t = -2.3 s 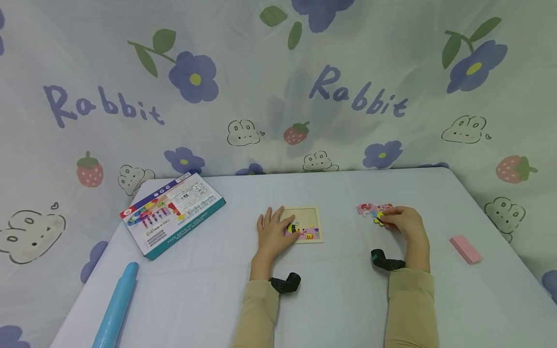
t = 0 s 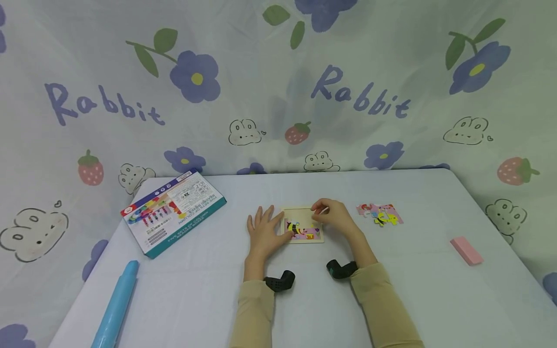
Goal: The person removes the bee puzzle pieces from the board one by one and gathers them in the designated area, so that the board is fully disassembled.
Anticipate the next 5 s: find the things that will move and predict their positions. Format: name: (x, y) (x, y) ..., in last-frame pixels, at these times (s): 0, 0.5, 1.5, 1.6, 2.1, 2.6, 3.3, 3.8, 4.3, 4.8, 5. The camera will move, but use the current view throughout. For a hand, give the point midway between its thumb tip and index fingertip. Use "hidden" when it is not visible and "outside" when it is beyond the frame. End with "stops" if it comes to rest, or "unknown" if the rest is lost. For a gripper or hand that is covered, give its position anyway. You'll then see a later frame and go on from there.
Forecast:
bee puzzle piece with white and black patch: (292, 224) (292, 224) (291, 223) (291, 224) (295, 221) (316, 215) (338, 212) (355, 209) (367, 218) stops
right hand: (309, 215) (295, 218) (290, 224) (290, 224) (295, 219) (316, 210) (338, 209) (358, 206) (370, 216) stops

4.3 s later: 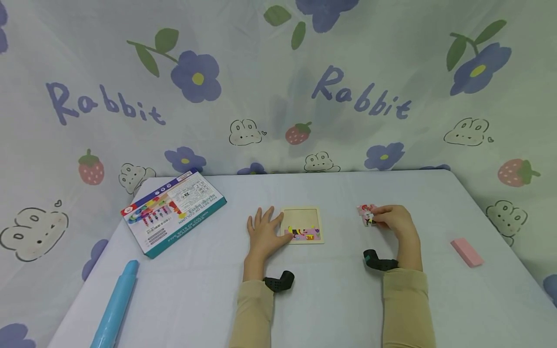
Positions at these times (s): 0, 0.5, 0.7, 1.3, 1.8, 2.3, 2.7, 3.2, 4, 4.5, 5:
pink corner puzzle piece with orange pattern: (314, 234) (314, 234) (314, 234) (314, 234) (314, 234) (314, 234) (314, 233) (316, 233) (349, 226) (377, 223) (402, 227)
right hand: (370, 217) (370, 217) (370, 216) (355, 208) (322, 224) (311, 234) (310, 236) (311, 232) (347, 224) (378, 220) (402, 222)

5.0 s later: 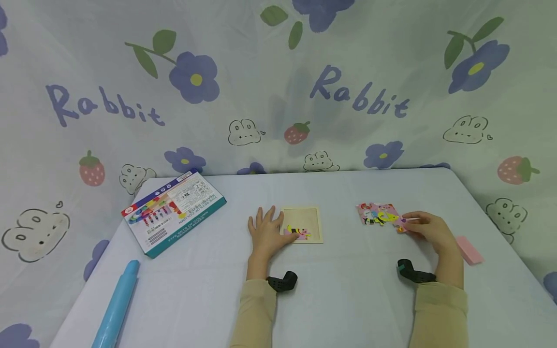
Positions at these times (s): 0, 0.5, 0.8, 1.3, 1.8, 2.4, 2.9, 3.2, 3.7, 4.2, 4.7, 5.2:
right hand: (401, 221) (403, 226) (404, 226) (405, 226) (396, 213) (380, 208) (361, 211) (346, 213) (318, 226) (303, 235) stops

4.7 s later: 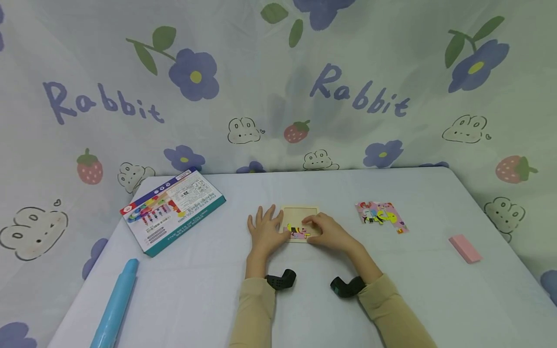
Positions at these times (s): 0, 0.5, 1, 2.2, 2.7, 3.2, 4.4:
pink edge puzzle piece with bee stripes: (302, 232) (301, 233) (305, 229) (372, 212) (388, 225) (390, 227) hidden
right hand: (300, 236) (301, 236) (306, 231) (374, 210) (390, 222) (394, 225) (357, 205)

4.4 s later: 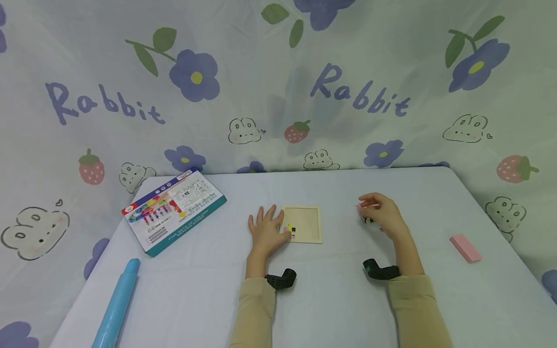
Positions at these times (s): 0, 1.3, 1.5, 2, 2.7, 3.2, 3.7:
pink corner puzzle piece with yellow bee tail: (292, 231) (292, 231) (292, 231) (290, 231) (290, 231) (317, 217) hidden
right hand: (357, 205) (303, 225) (295, 230) (285, 234) (286, 230) (313, 215) unknown

